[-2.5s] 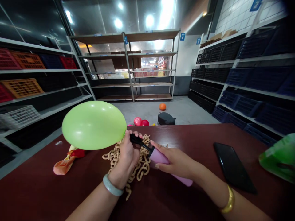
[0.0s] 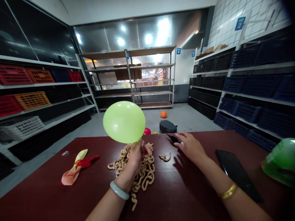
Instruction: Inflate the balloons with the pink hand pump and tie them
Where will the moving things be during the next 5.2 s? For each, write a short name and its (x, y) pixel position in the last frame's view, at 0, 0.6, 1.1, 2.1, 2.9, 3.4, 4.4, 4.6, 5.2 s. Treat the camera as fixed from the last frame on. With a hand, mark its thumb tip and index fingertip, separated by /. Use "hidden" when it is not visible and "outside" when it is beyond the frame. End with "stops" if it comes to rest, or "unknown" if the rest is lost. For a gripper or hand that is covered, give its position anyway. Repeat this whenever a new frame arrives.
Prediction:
light green balloon: (124, 122) (165, 114) (145, 110) (120, 121) (139, 114) (141, 118) (143, 113) (139, 109) (142, 108)
pink hand pump: (182, 144) (192, 156) stops
short piece of tan cord: hidden hidden hidden (135, 137) (137, 138) (135, 138) (127, 138) (133, 137) (144, 137)
left hand: (143, 139)/(144, 147) (154, 146)/(159, 157) (146, 141)/(145, 145) (114, 133)/(115, 136) (136, 136)/(138, 138) (137, 138)/(139, 139) (135, 137)/(133, 141) (139, 139)/(136, 140) (146, 138)/(145, 140)
right hand: (176, 144)/(174, 136) (154, 144)/(155, 148) (142, 133)/(144, 136) (135, 129)/(134, 130) (141, 140)/(141, 141) (139, 140)/(139, 140) (128, 139)/(128, 145) unknown

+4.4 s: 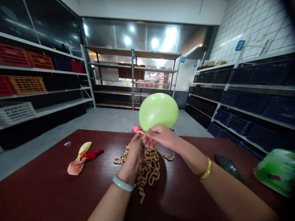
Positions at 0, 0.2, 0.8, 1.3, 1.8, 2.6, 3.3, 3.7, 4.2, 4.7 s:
light green balloon: (159, 112) (155, 107) (157, 107) (161, 114) (163, 117) (157, 110) (160, 115) (154, 110) (157, 116) (147, 116)
short piece of tan cord: (142, 133) (147, 133) (156, 134) (161, 139) (162, 145) (163, 145) (165, 148) (166, 149) (164, 148) hidden
left hand: (148, 133)/(144, 136) (153, 135)/(149, 136) (158, 135)/(156, 137) (162, 138)/(163, 139) (162, 142)/(164, 142) (164, 142)/(165, 143) (165, 142)/(165, 143) (166, 143)/(166, 148) (165, 143)/(165, 149) (165, 142)/(163, 141)

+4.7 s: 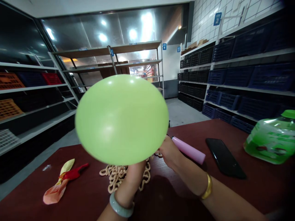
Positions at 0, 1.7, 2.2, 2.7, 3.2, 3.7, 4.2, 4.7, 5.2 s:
pink hand pump: (185, 148) (185, 148) (185, 148) (185, 148) (185, 148) (174, 143) (151, 150) (153, 149) (156, 149)
red balloon with gold print: (74, 173) (74, 173) (71, 178) (95, 160) (111, 147) (123, 138) (122, 140) (125, 139) (127, 140)
left hand: (148, 142)/(147, 142) (132, 140)/(136, 136) (99, 143)/(105, 137) (108, 139)/(120, 146) (130, 137)/(134, 135) (118, 138)/(121, 134) (117, 137)/(121, 136) (126, 136)/(130, 137) (132, 137)/(134, 136)

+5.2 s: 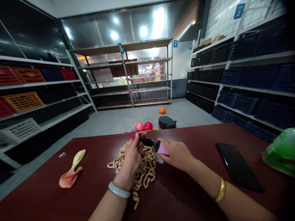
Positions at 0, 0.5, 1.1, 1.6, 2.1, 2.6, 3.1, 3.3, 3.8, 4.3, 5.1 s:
pink hand pump: (162, 148) (161, 149) (162, 148) (162, 148) (161, 148) (160, 150) (158, 152) (159, 152) (157, 153) stops
red balloon with gold print: (133, 136) (133, 138) (129, 137) (133, 138) (133, 139) (113, 132) (127, 131) (127, 133) (126, 143) (93, 138) (116, 135)
left hand: (139, 134)/(141, 134) (141, 135)/(142, 135) (137, 133)/(141, 131) (145, 136)/(145, 136) (142, 135)/(143, 136) (125, 131)/(126, 133) (143, 136)/(144, 137) (142, 137)/(143, 135) (139, 135)/(143, 142) (112, 132)/(111, 138) (134, 134)/(135, 141)
right hand: (160, 154)/(159, 139) (160, 156)/(158, 140) (159, 154)/(158, 139) (159, 154)/(159, 139) (158, 155)/(157, 139) (160, 155)/(158, 141) (155, 159)/(155, 141) (155, 163)/(155, 142) (153, 163)/(153, 143) (157, 163)/(156, 149) (154, 164)/(153, 147)

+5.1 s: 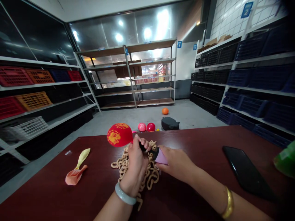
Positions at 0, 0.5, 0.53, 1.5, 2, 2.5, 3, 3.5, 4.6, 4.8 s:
red balloon with gold print: (120, 134) (103, 137) (106, 137) (94, 135) (121, 138) (94, 131) (110, 138) (105, 131) (119, 136) (101, 133)
left hand: (138, 134)/(139, 142) (125, 132)/(125, 138) (128, 132)/(127, 139) (118, 130)/(118, 137) (146, 137)/(147, 146) (121, 130)/(119, 136) (137, 135)/(137, 142) (132, 133)/(131, 139) (144, 135)/(144, 143) (131, 131)/(130, 139)

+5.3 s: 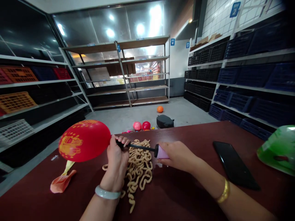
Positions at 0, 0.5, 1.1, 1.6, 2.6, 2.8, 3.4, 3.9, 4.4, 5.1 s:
pink hand pump: (160, 152) (156, 155) (159, 154) (156, 157) (155, 143) (150, 136) (163, 140) (157, 143) stops
red balloon with gold print: (85, 141) (108, 138) (78, 138) (107, 138) (102, 125) (91, 122) (87, 142) (89, 131) (84, 138) (73, 130)
left hand: (118, 133)/(118, 140) (138, 136)/(140, 144) (113, 132)/(113, 138) (139, 137)/(140, 145) (135, 126)/(137, 132) (126, 121)/(129, 128) (124, 128)/(127, 134) (127, 127)/(129, 134) (120, 129)/(123, 135) (118, 126)/(120, 133)
right hand: (160, 161)/(159, 148) (153, 164)/(153, 149) (158, 163)/(158, 151) (153, 165)/(153, 150) (149, 149)/(154, 139) (146, 142)/(149, 132) (158, 146)/(160, 136) (151, 149)/(155, 140) (156, 147)/(158, 139) (152, 148)/(156, 139)

